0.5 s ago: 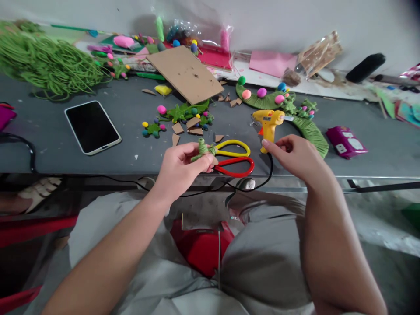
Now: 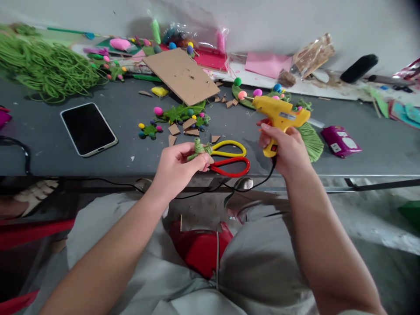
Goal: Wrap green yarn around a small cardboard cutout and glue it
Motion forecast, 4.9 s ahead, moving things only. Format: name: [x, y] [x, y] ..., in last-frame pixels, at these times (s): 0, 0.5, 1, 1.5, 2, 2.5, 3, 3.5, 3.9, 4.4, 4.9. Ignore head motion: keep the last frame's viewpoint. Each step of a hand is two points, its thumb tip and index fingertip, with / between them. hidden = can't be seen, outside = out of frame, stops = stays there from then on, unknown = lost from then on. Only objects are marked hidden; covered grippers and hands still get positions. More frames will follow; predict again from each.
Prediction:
small cardboard star wrapped in green yarn: [201, 151] [196, 149] [197, 149] [197, 148] [190, 144] [199, 150] [203, 152] [209, 159] [210, 160] [206, 157] [205, 154]
yellow hot glue gun: [279, 116] [251, 150] [251, 150] [251, 151] [270, 142] [276, 125] stops
left hand: [210, 156]/[208, 161] [206, 152]/[204, 156] [206, 153]/[205, 155] [206, 153]/[205, 156] [199, 149]/[199, 150] [207, 154]/[207, 157] [211, 157]/[209, 159] [216, 168]/[214, 170] [218, 169]/[215, 171] [216, 164]/[213, 166] [214, 162]/[215, 161]
right hand: [262, 126]/[261, 129] [238, 163]/[229, 150] [237, 163]/[229, 152] [237, 164]/[229, 152] [251, 152]/[247, 142] [260, 131]/[271, 138] [265, 140]/[273, 143] [220, 156]/[220, 158] [219, 155]/[221, 161] [220, 153]/[218, 159] [220, 156]/[217, 155]

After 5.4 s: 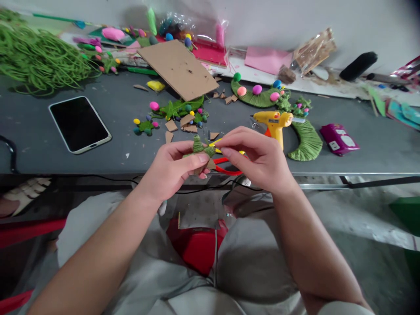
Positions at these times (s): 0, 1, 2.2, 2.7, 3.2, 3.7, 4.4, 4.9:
small cardboard star wrapped in green yarn: [202, 151] [204, 155] [207, 159] stops
left hand: [210, 158]/[210, 155] [211, 162]/[212, 158] [214, 168]/[215, 169] [217, 169]/[216, 170] [217, 167]/[216, 165] [215, 166]/[216, 168] [215, 166]/[215, 168] [215, 166]/[212, 170]
right hand: [224, 153]/[217, 150] [221, 166]/[216, 158] [222, 148]/[220, 150] [220, 156]/[222, 162] [224, 163]/[218, 165] [219, 156]/[227, 156] [219, 160]/[229, 156] [217, 165]/[226, 159]

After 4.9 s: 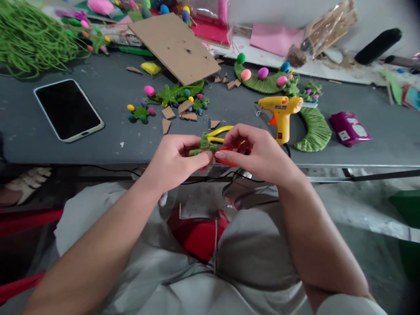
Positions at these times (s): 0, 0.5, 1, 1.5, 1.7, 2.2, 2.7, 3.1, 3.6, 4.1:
small cardboard star wrapped in green yarn: [207, 147] [207, 147] [207, 147] [206, 146] [206, 145] [207, 144] [205, 146] [206, 146] [207, 144] [208, 136]
left hand: [215, 155]/[213, 160] [216, 156]/[213, 160] [216, 157]/[214, 159] [218, 155]/[213, 158] [216, 154]/[214, 157] [217, 156]/[215, 156] [219, 156]/[214, 157] [218, 156]/[214, 158] [217, 155]/[216, 153] [220, 147]/[215, 149]
right hand: [217, 155]/[228, 149] [216, 157]/[227, 150] [215, 149]/[221, 147] [233, 135]/[236, 148] [236, 126]/[245, 150] [228, 134]/[220, 139] [212, 148]/[213, 149] [212, 149]/[214, 149] [230, 126]/[221, 141] [221, 137]/[213, 133]

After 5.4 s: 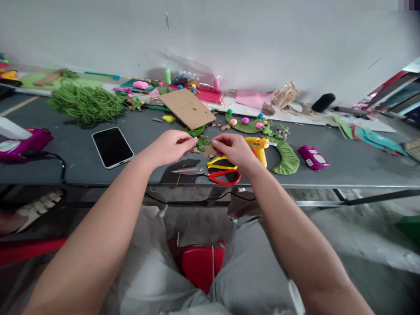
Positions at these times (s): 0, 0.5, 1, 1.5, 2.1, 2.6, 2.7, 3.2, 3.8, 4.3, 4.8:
small cardboard star wrapped in green yarn: [202, 144] [200, 143] [189, 141] [192, 140] [211, 148] [211, 158] [211, 159] [210, 160] stops
left hand: [198, 141]/[194, 149] [202, 145]/[199, 148] [192, 143]/[189, 137] [196, 143]/[192, 130] [213, 157]/[207, 145] [210, 163]/[208, 157] [211, 162]/[209, 157] [210, 157]/[210, 158] [207, 156]/[208, 156] [207, 155]/[208, 155] [210, 160]/[206, 157]
right hand: [212, 142]/[212, 145] [204, 140]/[203, 143] [236, 174]/[245, 182] [260, 174]/[271, 181] [212, 155]/[212, 158] [211, 167]/[209, 166] [211, 168]/[208, 167] [211, 168]/[209, 167] [211, 168]/[209, 169] [211, 167]/[211, 169] [213, 167]/[215, 171]

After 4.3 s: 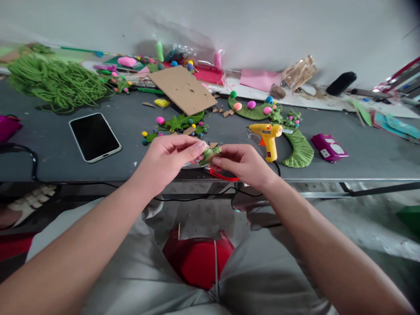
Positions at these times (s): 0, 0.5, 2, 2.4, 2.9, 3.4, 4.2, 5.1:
small cardboard star wrapped in green yarn: [211, 155] [213, 155] [214, 161] [216, 157] [215, 160] [215, 160] [209, 153] [196, 140]
left hand: [207, 146]/[208, 147] [211, 154]/[206, 149] [212, 162]/[209, 160] [209, 158]/[207, 147] [207, 158]/[207, 153] [212, 158]/[209, 152] [216, 163]/[213, 150] [203, 143]/[197, 137]
right hand: [212, 162]/[212, 164] [214, 162]/[217, 166] [222, 164]/[219, 168] [224, 163]/[226, 169] [219, 166]/[222, 171] [219, 165]/[224, 170] [211, 164]/[216, 167] [252, 139]/[256, 142]

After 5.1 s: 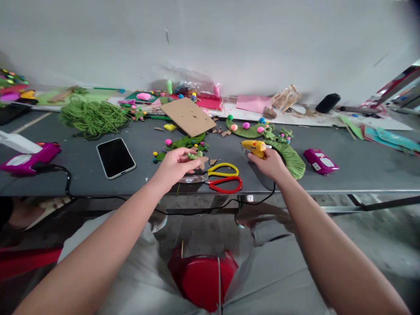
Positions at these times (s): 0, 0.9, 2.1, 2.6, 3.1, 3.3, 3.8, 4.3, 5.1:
yellow hot glue gun: [257, 148] [226, 162] [224, 163] [224, 163] [225, 163] [225, 164] [226, 163] [227, 162] [252, 149]
left hand: [203, 161]/[199, 155] [200, 160]/[196, 156] [199, 161]/[196, 157] [199, 160]/[196, 157] [201, 161]/[197, 159] [200, 158]/[196, 156] [200, 160]/[196, 158] [200, 161]/[196, 158] [195, 159]/[191, 155]
right hand: [247, 155]/[252, 158] [217, 171]/[214, 164] [217, 172]/[213, 169] [216, 172]/[214, 170] [217, 172]/[214, 167] [217, 173]/[214, 169] [218, 172]/[214, 168] [219, 172]/[215, 167] [243, 156]/[249, 162]

